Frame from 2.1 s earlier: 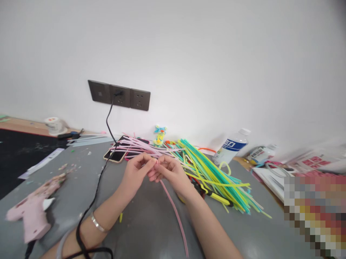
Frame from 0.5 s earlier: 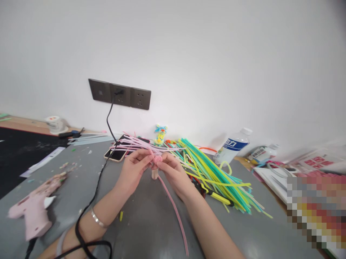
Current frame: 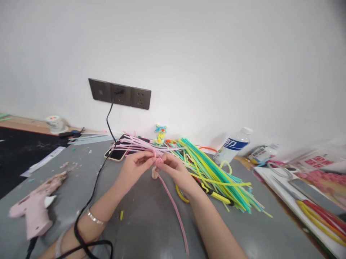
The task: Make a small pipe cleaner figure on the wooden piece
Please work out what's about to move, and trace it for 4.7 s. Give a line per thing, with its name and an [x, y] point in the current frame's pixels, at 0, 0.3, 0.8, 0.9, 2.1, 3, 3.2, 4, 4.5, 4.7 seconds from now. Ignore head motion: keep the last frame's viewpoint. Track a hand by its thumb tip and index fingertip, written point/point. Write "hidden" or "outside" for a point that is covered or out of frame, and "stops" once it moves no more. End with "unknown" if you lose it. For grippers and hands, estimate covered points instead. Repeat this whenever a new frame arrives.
right hand: [158, 162]/[162, 169] [158, 162]/[160, 168] [160, 163]/[160, 167] [160, 164]/[160, 168] [160, 164]/[159, 163] [159, 160]/[159, 156] [158, 162]/[159, 159] [159, 164]/[159, 164] [161, 161]/[162, 160] [160, 164]/[161, 162]

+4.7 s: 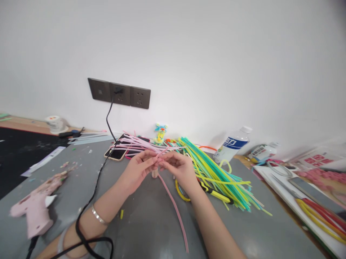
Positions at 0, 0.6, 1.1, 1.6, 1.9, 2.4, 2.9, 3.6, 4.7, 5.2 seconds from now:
left hand: [158, 159]/[156, 156] [159, 158]/[159, 157] [163, 162]/[161, 169] [161, 160]/[159, 165] [163, 160]/[159, 165] [165, 165]/[161, 166] [160, 158]/[160, 162] [160, 158]/[159, 161] [160, 159]/[160, 167] [159, 156]/[159, 164]
right hand: [159, 163]/[160, 161] [159, 161]/[159, 159] [163, 156]/[164, 159] [165, 154]/[168, 158] [161, 157]/[162, 156] [160, 156]/[159, 159] [162, 154]/[162, 158] [160, 157]/[158, 157] [161, 158]/[160, 163] [160, 160]/[159, 161]

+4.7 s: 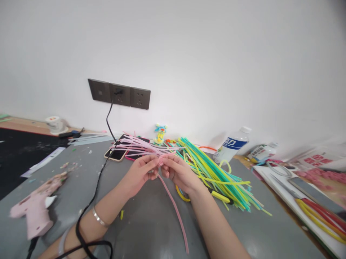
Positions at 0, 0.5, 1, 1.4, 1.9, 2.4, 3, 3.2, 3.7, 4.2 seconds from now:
small coiled pink pipe cleaner figure: [160, 160] [159, 158] [160, 160] [159, 159] [160, 160] [160, 159] [162, 163] [161, 167] [160, 166] [154, 157]
left hand: [160, 159]/[160, 167] [159, 157]/[159, 164] [161, 160]/[159, 167] [160, 159]/[158, 167] [161, 159]/[157, 166] [161, 159]/[159, 164] [160, 158]/[160, 168] [161, 160]/[160, 170] [160, 161]/[157, 170] [155, 153]/[151, 161]
right hand: [161, 159]/[160, 163] [160, 161]/[159, 161] [162, 161]/[160, 164] [162, 162]/[160, 162] [160, 160]/[157, 163] [161, 159]/[159, 161] [166, 156]/[166, 157] [164, 159]/[164, 160] [164, 158]/[168, 159] [162, 159]/[166, 166]

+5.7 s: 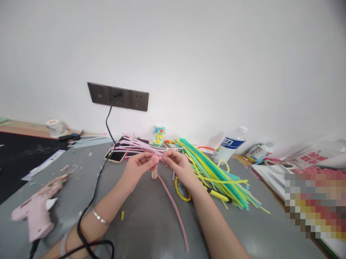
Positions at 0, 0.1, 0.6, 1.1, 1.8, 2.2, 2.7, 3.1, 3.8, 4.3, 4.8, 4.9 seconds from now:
left hand: [158, 159]/[157, 158] [158, 159]/[156, 158] [158, 159]/[156, 159] [160, 160]/[161, 156] [159, 160]/[159, 159] [158, 160]/[158, 158] [158, 161]/[158, 157] [159, 161]/[160, 158] [160, 162]/[158, 164] [157, 161]/[157, 162] [154, 164]/[155, 166] [154, 164]/[155, 166]
right hand: [163, 157]/[163, 160] [162, 157]/[163, 160] [161, 160]/[162, 159] [161, 161]/[161, 159] [158, 160]/[158, 160] [158, 160]/[158, 159] [158, 160]/[157, 156] [159, 160]/[158, 158] [158, 159]/[159, 158] [156, 160]/[156, 162] [157, 163]/[155, 165] [156, 163]/[155, 166]

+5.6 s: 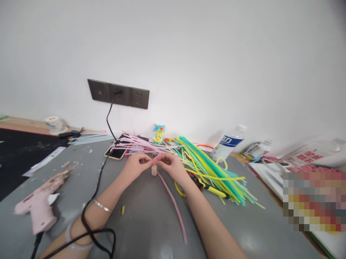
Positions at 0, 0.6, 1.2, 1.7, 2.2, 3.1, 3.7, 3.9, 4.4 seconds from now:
right hand: [156, 161]/[155, 163] [155, 162]/[156, 163] [156, 162]/[155, 163] [156, 162]/[155, 163] [156, 162]/[155, 163] [155, 161]/[155, 161] [155, 159]/[157, 160] [157, 157]/[158, 158] [160, 155]/[160, 153]

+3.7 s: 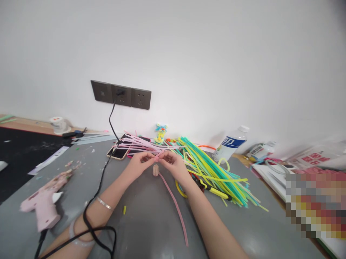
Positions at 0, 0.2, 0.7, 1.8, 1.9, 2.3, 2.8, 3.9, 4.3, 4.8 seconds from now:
yellow and black pliers: [209, 189] [209, 189] [209, 189] [209, 189] [209, 189] [209, 189] [209, 189] [203, 205] [200, 198] [204, 185]
right hand: [157, 159]/[159, 160] [159, 158]/[160, 158] [162, 155]/[162, 154] [158, 162]/[158, 156] [158, 162]/[157, 157] [158, 162]/[157, 155] [163, 157]/[161, 154] [194, 179]/[193, 168] [209, 205]/[206, 177] [203, 197]/[199, 180]

